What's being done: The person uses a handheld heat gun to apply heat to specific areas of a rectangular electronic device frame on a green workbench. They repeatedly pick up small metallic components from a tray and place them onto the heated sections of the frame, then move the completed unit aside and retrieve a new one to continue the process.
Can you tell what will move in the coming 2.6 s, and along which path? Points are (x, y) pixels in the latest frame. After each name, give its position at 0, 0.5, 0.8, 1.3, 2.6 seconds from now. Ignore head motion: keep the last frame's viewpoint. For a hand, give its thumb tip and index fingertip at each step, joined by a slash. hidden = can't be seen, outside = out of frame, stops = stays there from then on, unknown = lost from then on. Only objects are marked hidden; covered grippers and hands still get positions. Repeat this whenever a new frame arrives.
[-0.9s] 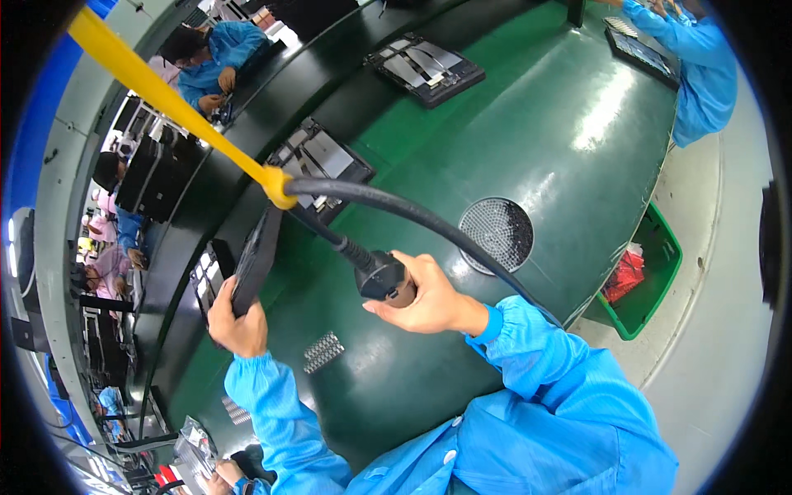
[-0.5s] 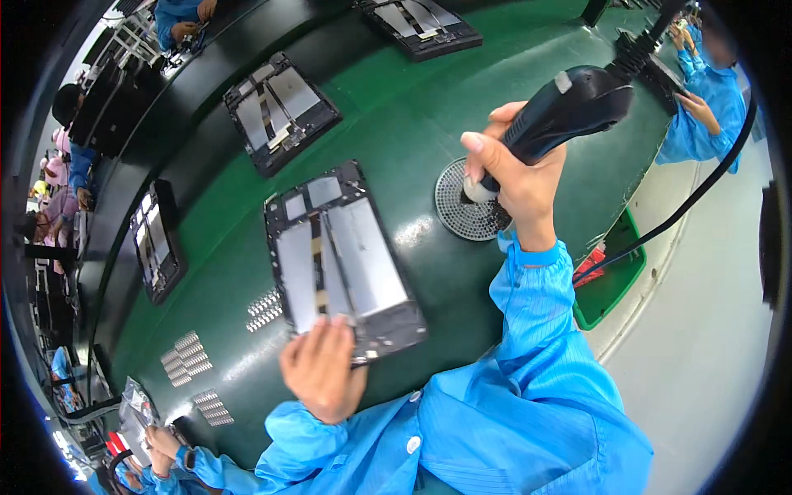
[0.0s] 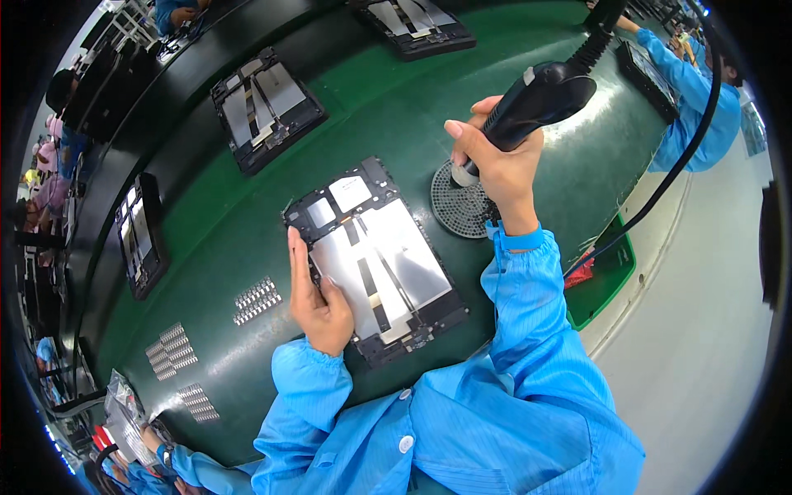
black corded electric screwdriver: (522, 114) (523, 109) (539, 112) (479, 187) (543, 123)
black and silver tablet frame: (375, 260) (392, 255) stops
left hand: (322, 281)/(296, 237) (357, 266)/(357, 253) (321, 282)/(319, 270) (337, 267)/(335, 263) (333, 269)/(299, 204)
right hand: (452, 124)/(473, 110) (459, 123)/(478, 110) (474, 122)/(493, 102) (387, 217)/(414, 163) (481, 133)/(502, 118)

